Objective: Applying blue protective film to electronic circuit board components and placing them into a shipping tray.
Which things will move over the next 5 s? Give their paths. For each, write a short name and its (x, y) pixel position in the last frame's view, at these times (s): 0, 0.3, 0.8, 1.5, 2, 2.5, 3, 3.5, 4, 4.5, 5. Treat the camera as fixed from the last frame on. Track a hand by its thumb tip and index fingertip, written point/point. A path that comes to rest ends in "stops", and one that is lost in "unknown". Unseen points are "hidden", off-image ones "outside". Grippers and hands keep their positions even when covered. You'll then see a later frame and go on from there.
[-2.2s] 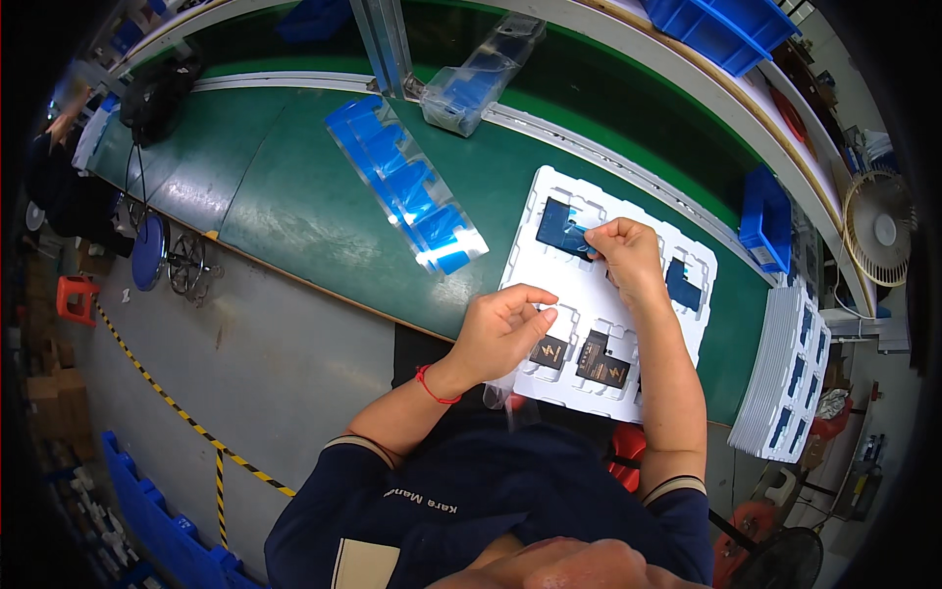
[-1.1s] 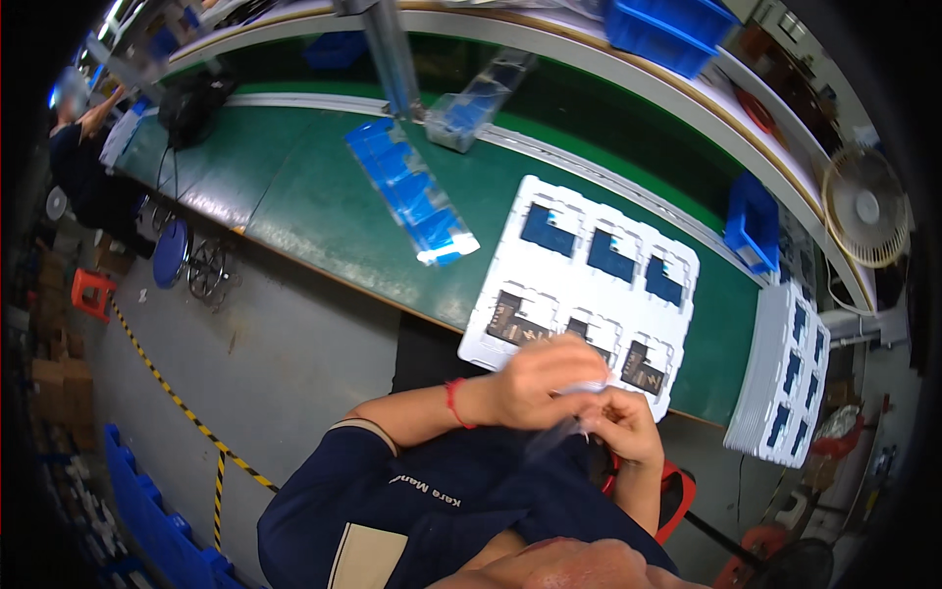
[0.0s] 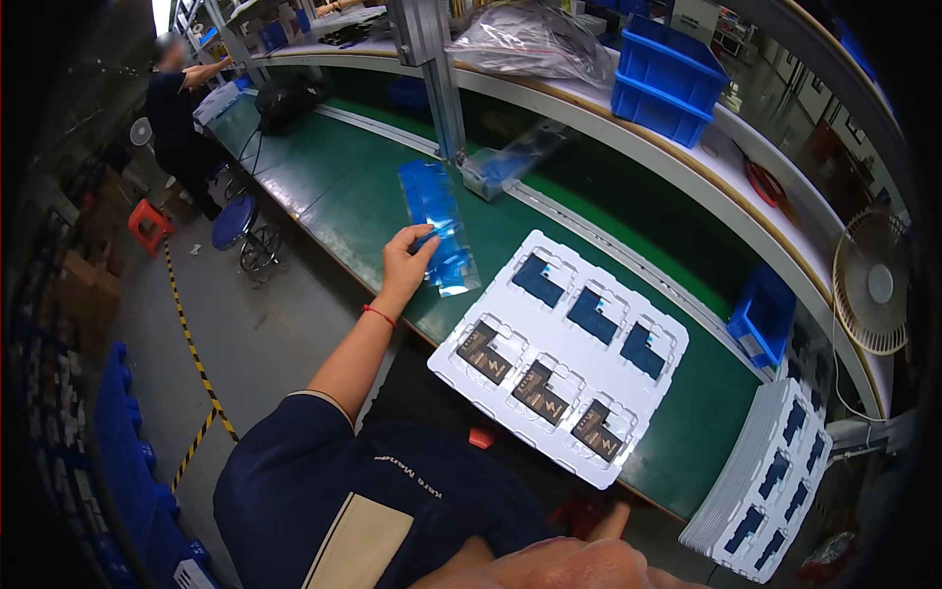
clear strip carrying blue films: (439, 228) (464, 240) (491, 295) (481, 282) (529, 325) (520, 315) (522, 315) (523, 315) (527, 327) (532, 356) (515, 330)
blue protective film piece: hidden hidden hidden (545, 377) (562, 405) (602, 429) (600, 430) (599, 431) (592, 410) stops
left hand: (435, 239)/(431, 233) (475, 262)/(462, 258) (497, 342)/(492, 314) (494, 335)/(511, 319) (530, 382)/(537, 377) (515, 368)/(533, 355) (515, 369)/(533, 356) (515, 370)/(533, 357) (515, 381)/(534, 342) (517, 405)/(523, 397) (515, 396)/(517, 371)
right hand: (588, 477)/(593, 476) (545, 512)/(548, 499) (528, 347)/(532, 336) (548, 391)/(582, 359) (584, 423)/(591, 425) (620, 444)/(623, 449) unknown

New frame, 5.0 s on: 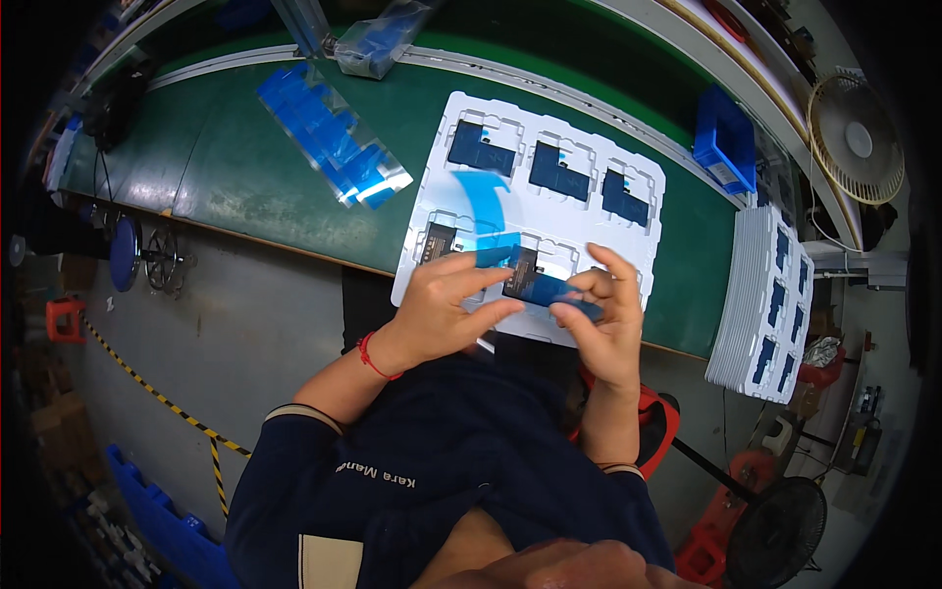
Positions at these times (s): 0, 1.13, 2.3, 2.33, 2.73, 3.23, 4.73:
clear strip carrying blue films: (490, 228) (458, 210) (455, 209) (458, 210) (483, 282) (471, 286) (323, 206)
blue protective film piece: (559, 293) (512, 270) stops
blue protective film piece: hidden hidden hidden hidden hidden (536, 296) (465, 261)
left hand: (514, 302)/(504, 271) (465, 262)/(477, 248) (462, 262)/(476, 241) (462, 263)/(475, 237) (486, 296)/(493, 232) (491, 304)/(481, 290) (425, 233)/(420, 216)
right hand: (559, 304)/(589, 251) (563, 291)/(571, 298) (561, 289)/(579, 281) (564, 290)/(585, 276) (507, 300)/(514, 273) (574, 287)/(585, 275) (492, 262)/(499, 270)

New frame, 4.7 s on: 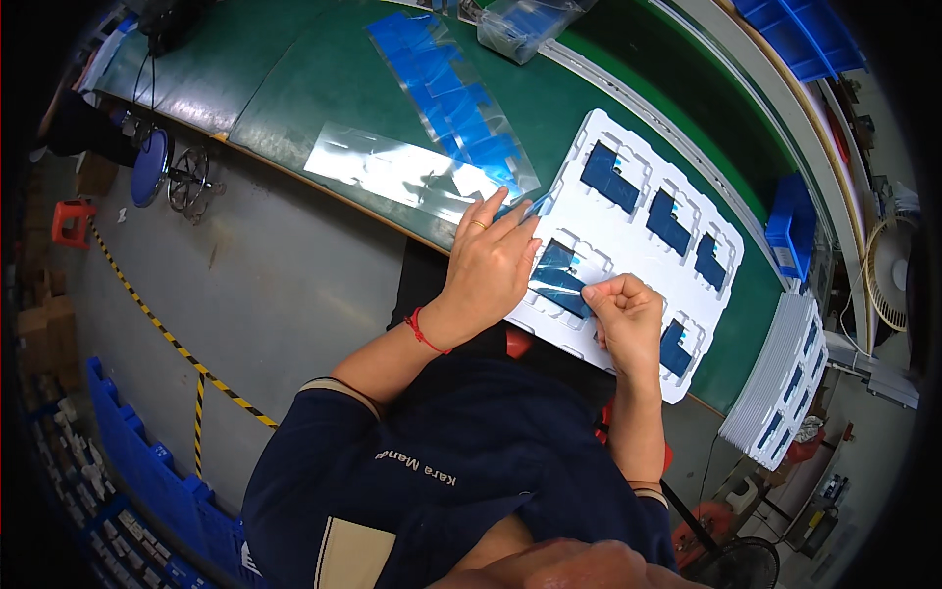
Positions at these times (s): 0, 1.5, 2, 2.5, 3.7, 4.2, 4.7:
white plastic tray of six components: (633, 258) (632, 260) (703, 267) (774, 391) (800, 388) stops
clear strip carrying blue films: (427, 180) (418, 182) (421, 181) (431, 194) (584, 266) (582, 263) (591, 303)
blue protective film piece: hidden hidden hidden hidden (622, 294) (668, 302) (669, 300)
left hand: (536, 243)/(531, 222) (532, 246)/(523, 222) (490, 199)/(496, 176) (473, 190)/(478, 141) (613, 310)/(634, 231) (596, 288)/(627, 234) (644, 289)/(650, 304)
right hand: (587, 288)/(592, 297) (705, 319)/(711, 328) (775, 365)/(775, 342) (758, 461)/(761, 453) (627, 311)/(642, 298) (679, 310)/(682, 302) (684, 330)/(685, 324)

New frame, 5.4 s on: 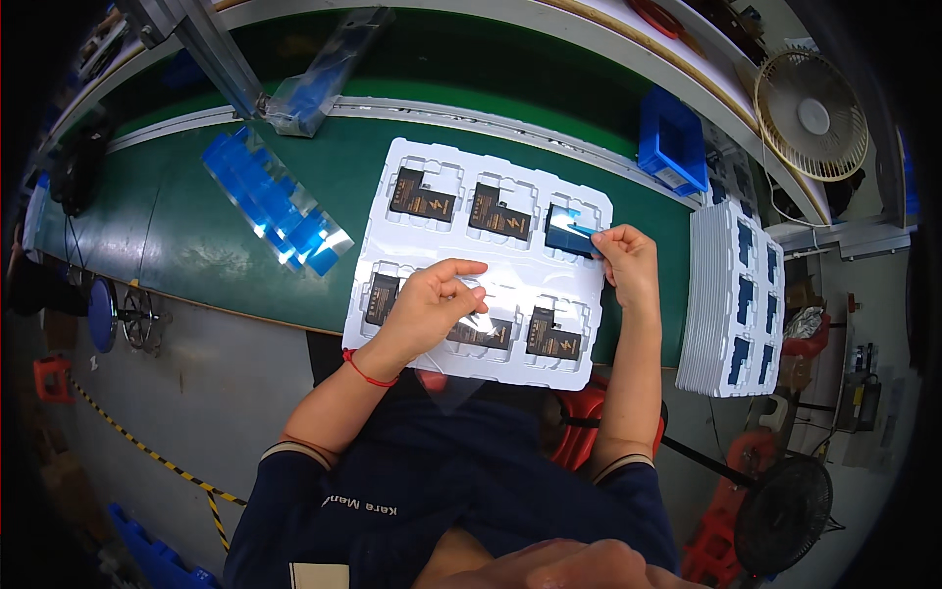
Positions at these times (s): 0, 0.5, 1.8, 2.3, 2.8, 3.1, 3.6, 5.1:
clear strip carrying blue films: (471, 331) (480, 330) (480, 328) (477, 329) (477, 329) (477, 328) (529, 398) hidden
left hand: (480, 291)/(487, 270) (481, 294)/(488, 272) (479, 292)/(487, 277) (481, 293)/(488, 278) (480, 293)/(488, 278) (475, 292)/(483, 276) (421, 290)/(415, 248) (312, 222)/(298, 211)
right hand: (594, 233)/(599, 239) (591, 234)/(595, 239) (587, 236)/(590, 238) (592, 234)/(595, 239) (586, 236)/(591, 241) (591, 249)/(611, 242) (606, 403)/(596, 399) (516, 434)/(501, 405)

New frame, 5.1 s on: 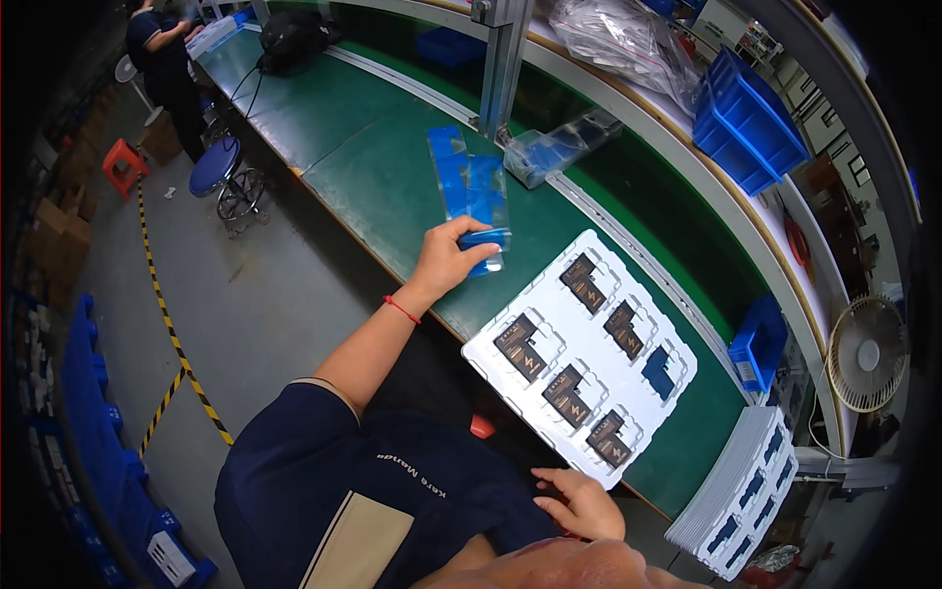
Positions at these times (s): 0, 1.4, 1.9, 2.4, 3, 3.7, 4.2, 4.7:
clear strip carrying blue films: (486, 214) (521, 241) (560, 276) (568, 280) (591, 274) (575, 280) stops
blue protective film piece: hidden hidden hidden (606, 349) (585, 347) (628, 332) stops
left hand: (494, 248)/(488, 232) (539, 313)/(530, 234) (553, 354)/(577, 305) (554, 340)/(546, 329) (565, 348)/(563, 343) (546, 338)/(559, 316) stops
right hand: (539, 500)/(540, 473) (565, 276)/(570, 257) (578, 340)/(582, 327) (629, 356)/(640, 351) (598, 363)/(602, 364) (646, 342)/(646, 343) stops

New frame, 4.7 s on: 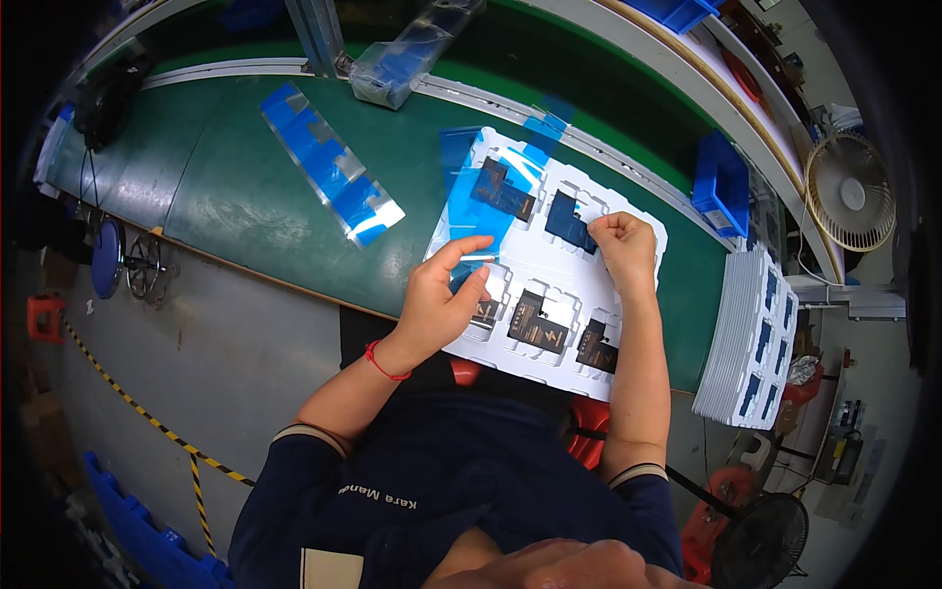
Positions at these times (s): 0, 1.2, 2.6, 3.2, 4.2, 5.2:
clear strip carrying blue films: (490, 199) (490, 201) (488, 201) (486, 206) (509, 218) (496, 219)
blue protective film piece: hidden hidden hidden hidden (574, 324) (595, 343)
left hand: (485, 271)/(490, 242) (476, 279)/(481, 245) (478, 281)/(485, 252) (480, 289)/(483, 252) (551, 341)/(542, 309) (493, 301)/(506, 281)
right hand: (592, 229)/(596, 230) (588, 232)/(592, 233) (590, 226)/(594, 229) (568, 266)/(586, 237) (573, 345)/(605, 285) (612, 350)/(616, 357)

